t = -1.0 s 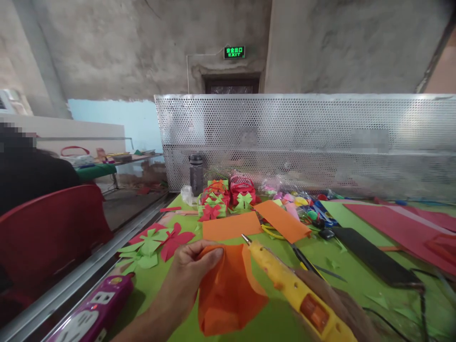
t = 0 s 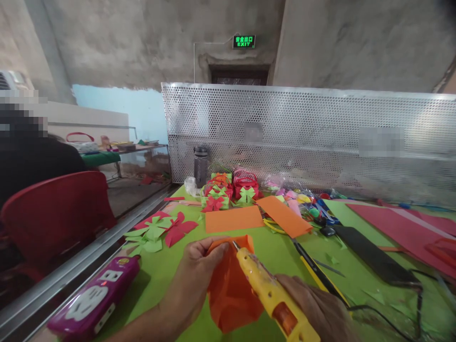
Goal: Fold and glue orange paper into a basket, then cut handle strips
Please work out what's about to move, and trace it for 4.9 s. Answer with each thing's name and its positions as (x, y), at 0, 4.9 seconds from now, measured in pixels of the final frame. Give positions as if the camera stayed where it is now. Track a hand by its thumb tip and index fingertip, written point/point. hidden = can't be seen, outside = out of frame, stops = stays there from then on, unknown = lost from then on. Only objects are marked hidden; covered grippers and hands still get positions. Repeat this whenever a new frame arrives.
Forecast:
yellow hot glue gun: (271, 292) (306, 231)
folded orange paper basket: (232, 287) (251, 300)
left hand: (235, 244)/(238, 246) (243, 255)/(244, 256)
right hand: (282, 313)/(271, 281) (296, 249)/(297, 220)

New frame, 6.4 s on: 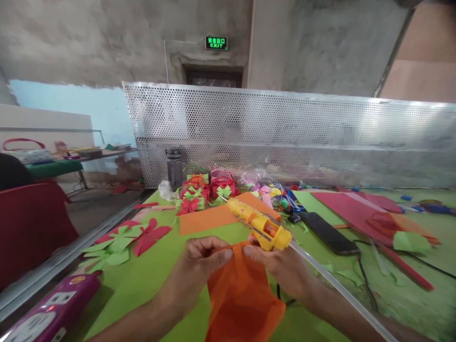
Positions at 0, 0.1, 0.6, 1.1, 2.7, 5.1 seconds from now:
yellow hot glue gun: (259, 223) (258, 225) (255, 230) (246, 235) (241, 238) hidden
folded orange paper basket: (241, 294) (241, 295) (242, 294) (240, 297) (237, 300) (221, 260)
left hand: (236, 252)/(231, 258) (237, 254)/(232, 256) (236, 253)/(233, 257) (237, 253)/(232, 264) (226, 240)/(227, 257) (211, 231)/(212, 233)
right hand: (247, 244)/(248, 245) (247, 244)/(248, 246) (245, 248)/(246, 219) (243, 253)/(243, 219) (240, 254)/(241, 221) unknown

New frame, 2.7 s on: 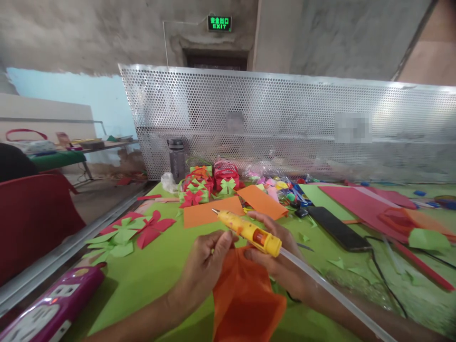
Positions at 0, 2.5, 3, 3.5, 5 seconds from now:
yellow hot glue gun: (248, 233) hidden (261, 250) hidden hidden
folded orange paper basket: (245, 298) (227, 257) (227, 262) (230, 264) (229, 266)
left hand: (233, 236)/(233, 253) (216, 225)/(218, 227) (219, 230)/(221, 233) stops

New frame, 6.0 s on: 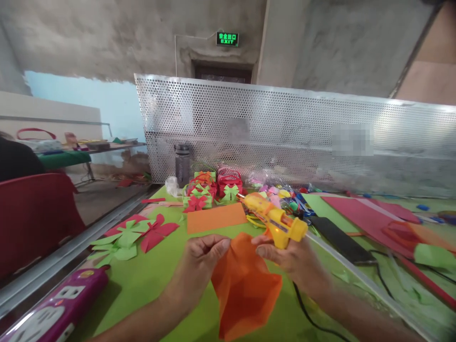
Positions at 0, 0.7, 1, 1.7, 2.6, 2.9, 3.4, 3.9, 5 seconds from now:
yellow hot glue gun: (274, 219) (270, 221) (262, 228) (257, 238) (257, 236) (256, 239) (253, 241) (250, 241) (322, 253)
folded orange paper basket: (244, 286) (244, 296) (243, 302) (240, 308) (240, 309) (241, 314) (240, 313) (235, 313) (235, 309)
left hand: (234, 242)/(234, 255) (238, 250)/(236, 260) (241, 256)/(239, 260) (239, 259)/(233, 270) (236, 248)/(237, 255) (242, 267)/(234, 281) (239, 264)/(225, 277) (236, 257)/(219, 271) (242, 261)/(232, 272)
right hand: (256, 242)/(259, 243) (252, 248)/(252, 240) (249, 254)/(254, 254) (248, 262)/(250, 251) (248, 259)/(248, 245) (248, 263)/(246, 243) (248, 266)/(247, 233) (247, 266)/(244, 242) (337, 268)/(318, 248)

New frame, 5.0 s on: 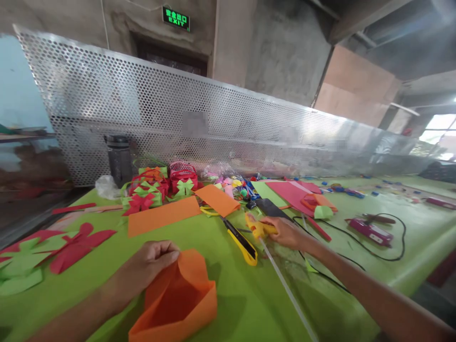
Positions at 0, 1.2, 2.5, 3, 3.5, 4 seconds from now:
yellow hot glue gun: (259, 228) hidden (269, 235) stops
folded orange paper basket: (177, 298) (152, 322) (155, 303) (161, 294) (152, 304) (150, 299)
left hand: (185, 252)/(177, 265) (168, 262)/(161, 276) (157, 265)/(154, 265) (156, 256)/(156, 263) (151, 272)/(152, 286) (143, 260)/(122, 292)

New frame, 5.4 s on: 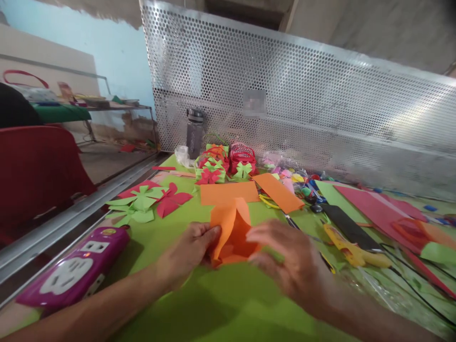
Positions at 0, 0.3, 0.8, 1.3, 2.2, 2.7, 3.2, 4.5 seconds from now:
left hand: (232, 229)/(223, 249) (232, 232)/(222, 252) (229, 231)/(223, 246) (227, 231)/(227, 242) (227, 252)/(222, 262) (220, 261)/(217, 270) (216, 261)/(216, 268) (209, 265)/(218, 272)
right hand: (249, 255)/(247, 246) (232, 275)/(236, 275) (224, 277)/(225, 284) (226, 278)/(226, 282) (229, 266)/(236, 281) (233, 269)/(240, 280) (232, 269)/(235, 281) (230, 265)/(235, 275)

